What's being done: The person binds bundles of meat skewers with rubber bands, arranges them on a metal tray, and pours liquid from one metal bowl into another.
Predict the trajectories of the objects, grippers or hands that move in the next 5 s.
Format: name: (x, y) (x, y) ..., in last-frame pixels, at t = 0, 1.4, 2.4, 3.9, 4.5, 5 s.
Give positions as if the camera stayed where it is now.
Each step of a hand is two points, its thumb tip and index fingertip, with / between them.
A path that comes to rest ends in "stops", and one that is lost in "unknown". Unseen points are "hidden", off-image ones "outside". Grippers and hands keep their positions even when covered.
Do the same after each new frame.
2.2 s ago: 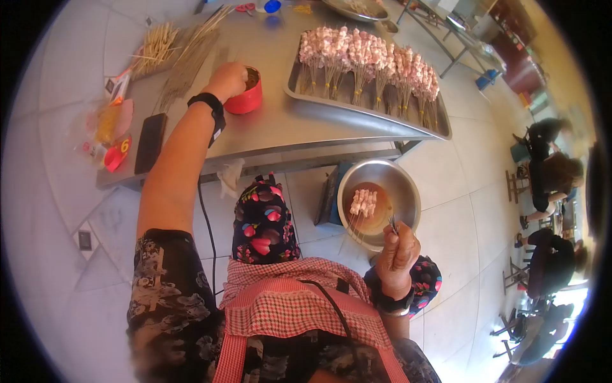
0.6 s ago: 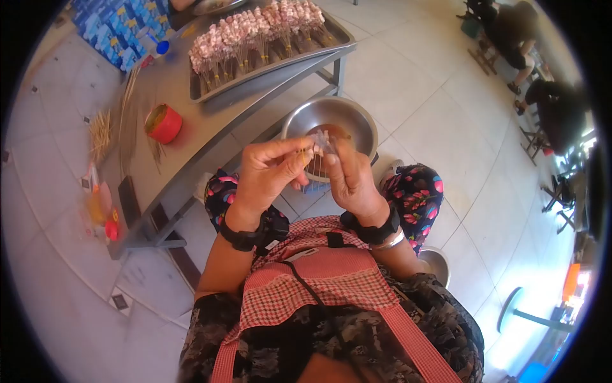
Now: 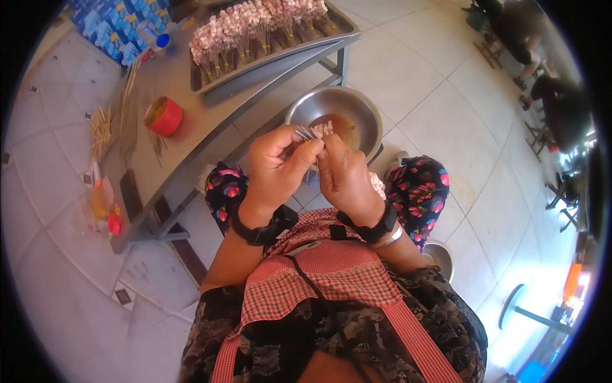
bundle of raw meat skewers: (339, 158) (337, 130) (372, 168) (373, 150) outside outside
yellow rubber band: (314, 138) (322, 157) hidden hidden hidden hidden
left hand: (315, 141)/(319, 142) (329, 197)/(331, 177) (201, 106)/(275, 104) (302, 185)/(302, 207) (251, 18)/(257, 26) (267, 34)/(259, 31)
right hand: (316, 151)/(321, 150) (330, 134)/(325, 125) (317, 162)/(304, 146) (314, 195)/(281, 149) (393, 94)/(390, 81) (387, 96)/(385, 86)

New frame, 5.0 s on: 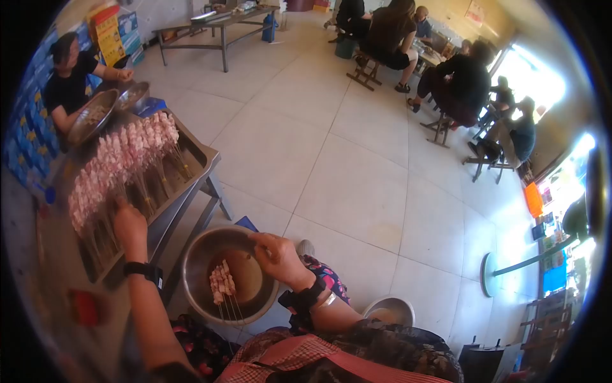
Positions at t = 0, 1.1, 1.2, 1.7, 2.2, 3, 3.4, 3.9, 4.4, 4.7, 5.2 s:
bundle of raw meat skewers: (110, 165) (103, 207) stops
left hand: (131, 207)/(124, 201) (139, 233)/(133, 227) (139, 232)/(133, 228) (139, 233)/(133, 229) (137, 231)/(133, 227) (140, 233)/(134, 228) (140, 234)/(133, 229) (139, 237)/(131, 233) (139, 237)/(131, 231) (142, 237)/(132, 228) (147, 236)/(135, 221)
right hand: (259, 247)/(253, 239) (185, 179)/(182, 172) (181, 176)/(179, 170) (194, 164)/(190, 165) (191, 162)/(189, 154) (169, 172)/(182, 153) (163, 184)/(156, 144) (146, 195)/(153, 157) (154, 193)/(143, 154) (149, 199)/(132, 156) (150, 202)/(130, 163)

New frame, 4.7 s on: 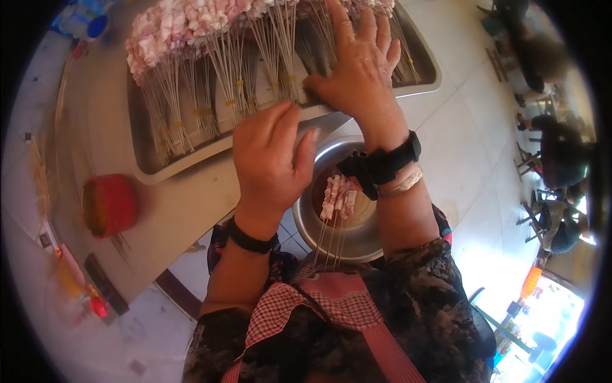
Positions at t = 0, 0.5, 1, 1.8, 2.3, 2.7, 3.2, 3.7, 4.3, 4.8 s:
bundle of raw meat skewers: (221, 42) (221, 42) (221, 42) (221, 42) (221, 42) (221, 42) (227, 41) (242, 22) (253, 14) (253, 14)
left hand: (309, 133)/(299, 111) (317, 135)/(305, 100) (321, 135)/(298, 101) (321, 129)/(297, 107) (291, 139)/(282, 119) (193, 147)/(195, 128) (243, 150)/(226, 131) (259, 157)/(232, 127) (237, 149)/(203, 134) (239, 145)/(206, 128)
right hand: (330, 72)/outside (320, 74)/(329, 3) (320, 75)/(330, 1) (332, 67)/outside (281, 81)/(281, 10) (273, 90)/(251, 87) (272, 91)/(238, 85) (239, 108)/(231, 92) (241, 110)/(238, 94) (225, 116)/(215, 97)

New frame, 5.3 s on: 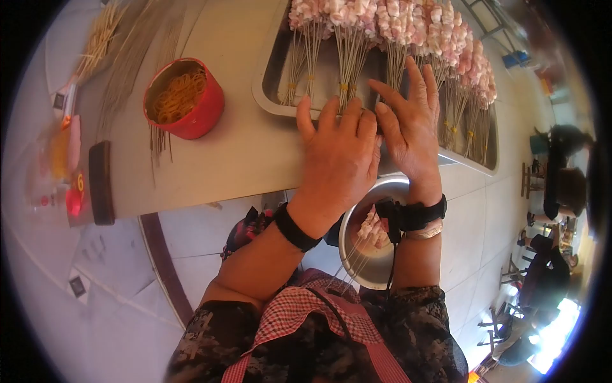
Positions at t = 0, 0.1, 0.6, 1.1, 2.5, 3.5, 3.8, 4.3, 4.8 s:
small bunch of loose meat skewers: (371, 233) (371, 233) (371, 233) (371, 233) (371, 233) (383, 235) (396, 250) (408, 254) (422, 256)
left hand: (374, 141)/(371, 114) (372, 137)/(368, 104) (363, 128)/(328, 77) (353, 135)/(314, 83) (350, 248)/(338, 224) (356, 287)/(355, 293) (371, 291)/(370, 300) (380, 287)/(382, 287) (375, 295)/(373, 301)
right hand: (381, 106)/(381, 84) (382, 104)/(381, 83) (386, 109)/(388, 83) (455, 266)/(455, 255) (426, 267)/(424, 253) (355, 264)/(351, 258) (378, 252)/(373, 253) (381, 259)/(372, 260) (393, 276)/(383, 273)

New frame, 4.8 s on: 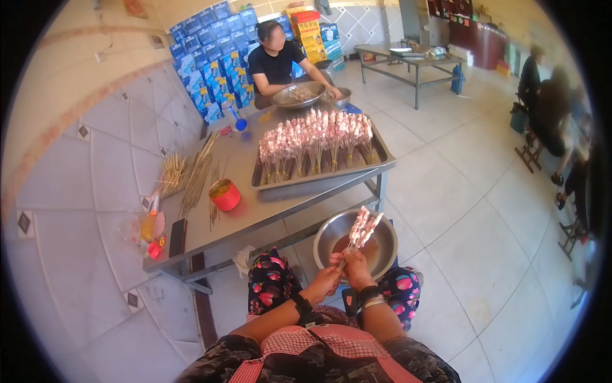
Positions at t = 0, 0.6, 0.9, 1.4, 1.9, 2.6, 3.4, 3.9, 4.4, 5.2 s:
small bunch of loose meat skewers: (361, 231) (300, 147) (275, 150) (278, 154) (275, 154) (273, 129) (276, 152) (275, 163) hidden hidden
large round metal bowl: (356, 246) (356, 246) (356, 246) (356, 246) (356, 246) (356, 246) (356, 246) (356, 246) (367, 237) (467, 364)
left hand: (340, 267)/(343, 276) (288, 205)/(296, 211) (274, 175)/(281, 181) (276, 182)/(283, 188) (273, 181)/(280, 187) (273, 154)/(279, 157) (291, 166)/(281, 167) (269, 222)/(260, 214) (264, 239)/(257, 233) (276, 220)/(271, 216)
right hand: (346, 250)/(340, 253) (360, 241)/(345, 243) (363, 238)/(349, 240) (363, 237)/(350, 239) (364, 237)/(351, 239) (368, 233)/(355, 234) (381, 234)/(375, 234) (402, 248)/(401, 247) (370, 262)/(372, 262) outside/(445, 382)

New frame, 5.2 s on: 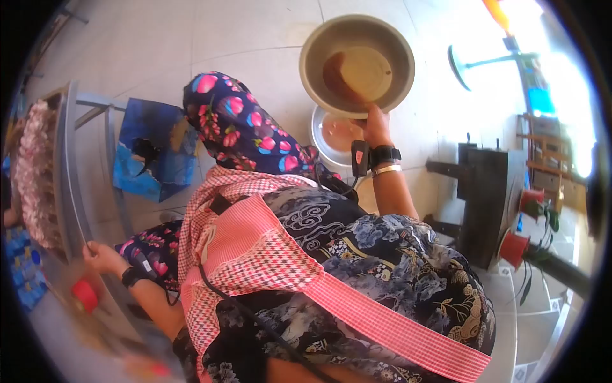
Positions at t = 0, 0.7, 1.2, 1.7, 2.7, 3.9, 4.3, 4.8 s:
large round metal bowl: (357, 66) (371, 132) (369, 128) (368, 132) (386, 194) hidden hidden hidden
left hand: (89, 241)/(87, 244) (88, 242)/(87, 245) (88, 242)/(87, 246) (88, 240)/(87, 243) (96, 254)/(94, 254) (138, 171)/(141, 167) (146, 158)/(155, 158) (73, 193)/(86, 187)
right hand: (367, 103)/(363, 98) (381, 160)/(399, 156) (377, 158)/(401, 147) (375, 160)/(396, 156) (371, 184)/(355, 179) (116, 85)/(127, 98) (121, 105)/(134, 115) (117, 71)/(120, 93)

